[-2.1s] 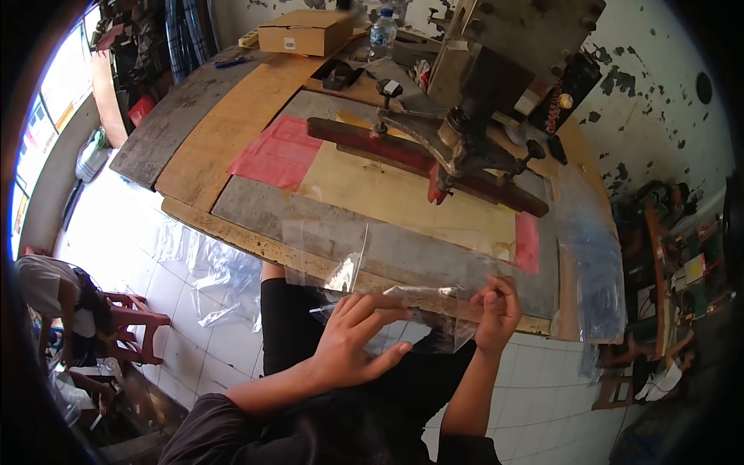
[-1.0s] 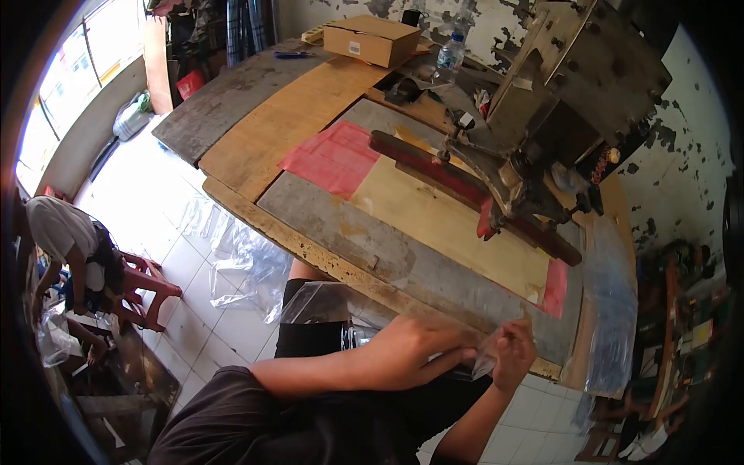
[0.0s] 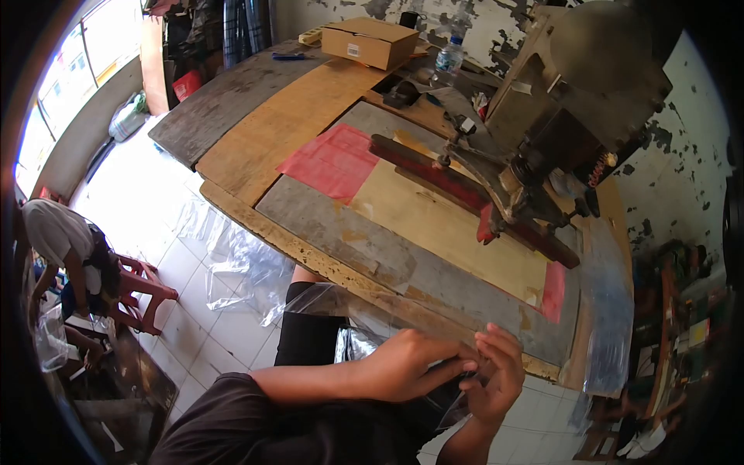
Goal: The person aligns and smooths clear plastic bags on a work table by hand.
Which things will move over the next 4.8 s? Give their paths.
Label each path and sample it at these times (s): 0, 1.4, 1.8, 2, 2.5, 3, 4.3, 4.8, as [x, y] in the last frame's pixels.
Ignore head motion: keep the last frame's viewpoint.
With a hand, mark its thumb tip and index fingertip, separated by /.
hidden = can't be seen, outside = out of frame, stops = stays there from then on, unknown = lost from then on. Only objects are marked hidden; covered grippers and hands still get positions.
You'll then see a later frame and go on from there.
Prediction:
clear plastic bag: [378, 325] [411, 353] [411, 354] [433, 350] [451, 339] [446, 332] stops
left hand: [464, 371]/[472, 362] [467, 335]/[476, 321] [459, 334]/[469, 311] [424, 332]/[435, 309] [407, 297]/[413, 274] [408, 264]/[402, 259] [407, 257]/[417, 238] [407, 258]/[416, 241]
right hand: [447, 383]/[480, 342] [475, 330]/[485, 309] [484, 326]/[490, 313] [516, 323]/[519, 315] [549, 312]/[544, 308] [537, 306]/[529, 307] stops

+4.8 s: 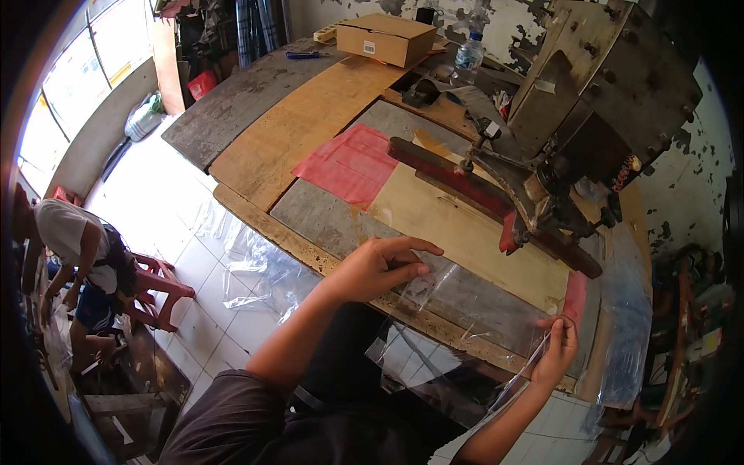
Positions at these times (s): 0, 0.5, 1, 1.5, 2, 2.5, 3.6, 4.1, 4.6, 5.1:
right hand: [561, 318]/[552, 321] [561, 319]/[552, 320] [561, 320]/[553, 320] [559, 320]/[560, 308] [558, 321]/[557, 308] [558, 320]/[556, 306] [546, 321]/[549, 308] [546, 331]/[554, 326] [555, 325]/[558, 325] [553, 323]/[558, 325]

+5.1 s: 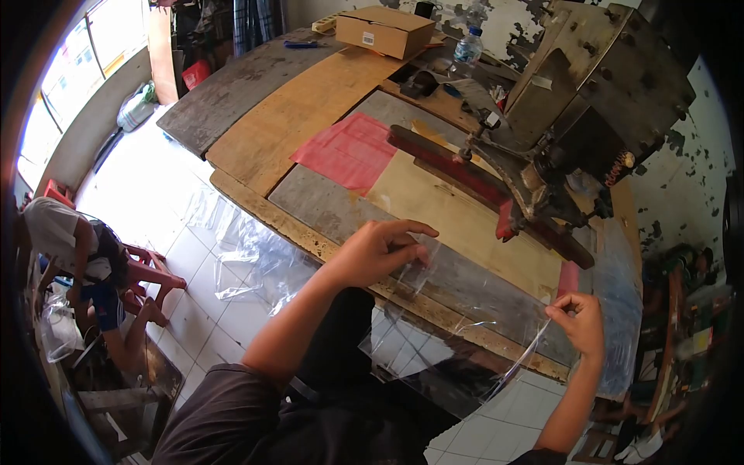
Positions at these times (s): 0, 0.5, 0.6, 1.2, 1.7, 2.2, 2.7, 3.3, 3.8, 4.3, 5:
left hand: [423, 251]/[432, 233] [424, 250]/[434, 234] [424, 250]/[433, 235] [423, 250]/[432, 233] [424, 249]/[431, 232] [423, 242]/[424, 240] [414, 231]/[419, 229] [415, 230]/[418, 229] [416, 239]/[419, 238] [412, 258]/[417, 257] [392, 289]/[396, 290]
right hand: [548, 310]/[553, 312] [545, 307]/[554, 309] [545, 307]/[554, 308] [546, 307]/[557, 308] [552, 308]/[567, 304] [555, 308]/[567, 304] [556, 302]/[568, 295] [556, 298]/[566, 292] [547, 318]/[552, 308] [541, 333]/[539, 332] [525, 363]/[529, 356]

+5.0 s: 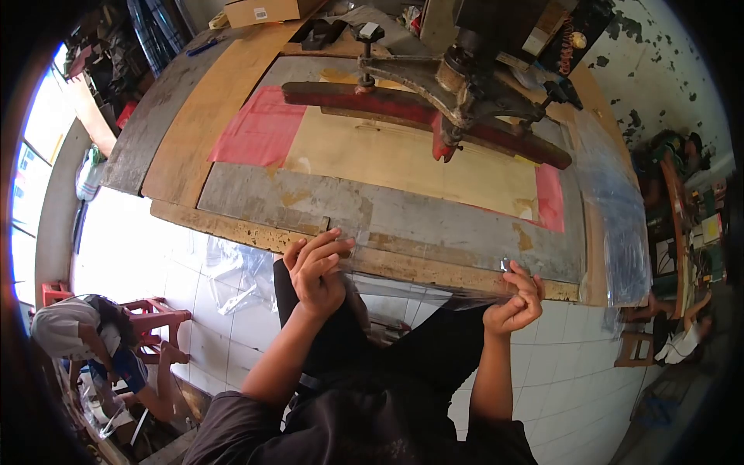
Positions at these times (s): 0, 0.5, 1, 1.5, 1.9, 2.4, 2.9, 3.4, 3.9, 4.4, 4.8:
clear plastic bag: [424, 282] [423, 295] [429, 316] [426, 298] [429, 247] [424, 236] [422, 236] [424, 239] [435, 225] [431, 219] [429, 218]
left hand: [330, 256]/[333, 255] [325, 251]/[327, 253] [318, 226]/[321, 209] [320, 201]/[327, 201] [346, 148]/[342, 147] [349, 151]/[350, 148] [350, 150]/[349, 148] [344, 157]/[351, 146] [353, 145]/[360, 131] stops
right hand: [519, 296]/[521, 286] [530, 289]/[530, 280] [571, 261]/[563, 263] [555, 237]/[547, 239] [511, 180]/[514, 184] [506, 177]/[511, 175] [503, 177]/[506, 178] [509, 188]/[505, 178] [512, 176]/[508, 165] stops

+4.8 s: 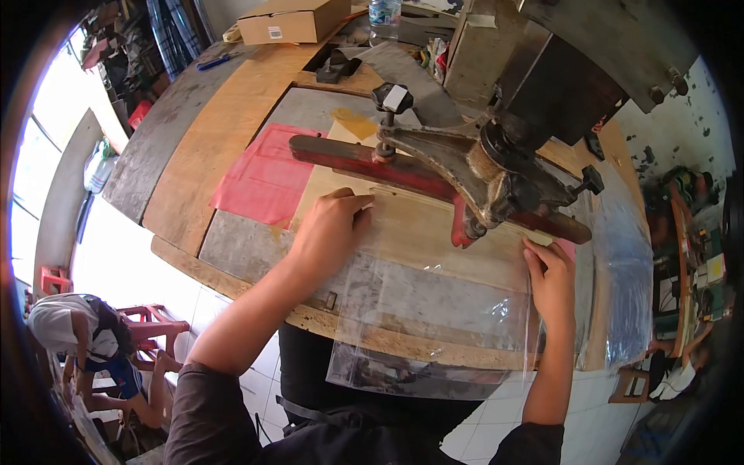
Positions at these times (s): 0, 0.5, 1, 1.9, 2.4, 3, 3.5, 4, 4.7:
left hand: [366, 213]/[370, 197] [366, 212]/[370, 196] [366, 212]/[370, 199] [373, 214]/[372, 199] [373, 214]/[370, 196] [373, 213]/[369, 197] [342, 272]/[348, 249] [309, 328]/[294, 290] [308, 329]/[296, 292]
right hand: [529, 251]/[527, 237] [528, 251]/[528, 238] [529, 252]/[528, 238] [529, 254]/[529, 242] [532, 251]/[532, 240] [532, 252]/[531, 241] [542, 293]/[540, 276] [586, 336]/[573, 319] [584, 334]/[572, 320]

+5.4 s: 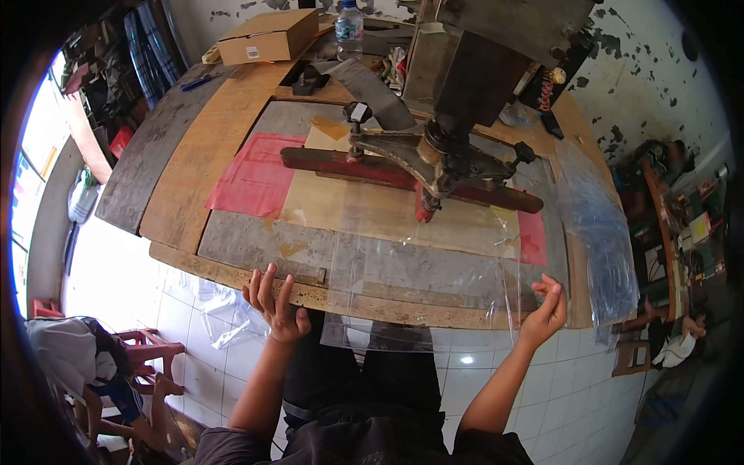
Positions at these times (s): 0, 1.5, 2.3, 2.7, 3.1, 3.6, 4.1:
clear plastic bag: [421, 271] [421, 271] [418, 272] [417, 275] [413, 278] [416, 292] [413, 302]
left hand: [301, 307]/[287, 275] [304, 307]/[289, 275] [349, 240]/[340, 205] [350, 242]/[341, 208] [344, 241]/[339, 212] [344, 245]/[329, 214] [336, 252]/[334, 239]
right hand: [557, 286]/[544, 276] [555, 284]/[542, 275] [506, 229]/[506, 217] [500, 232]/[499, 218] [515, 239]/[516, 219] [527, 275]/[530, 261] [518, 269]/[513, 258]

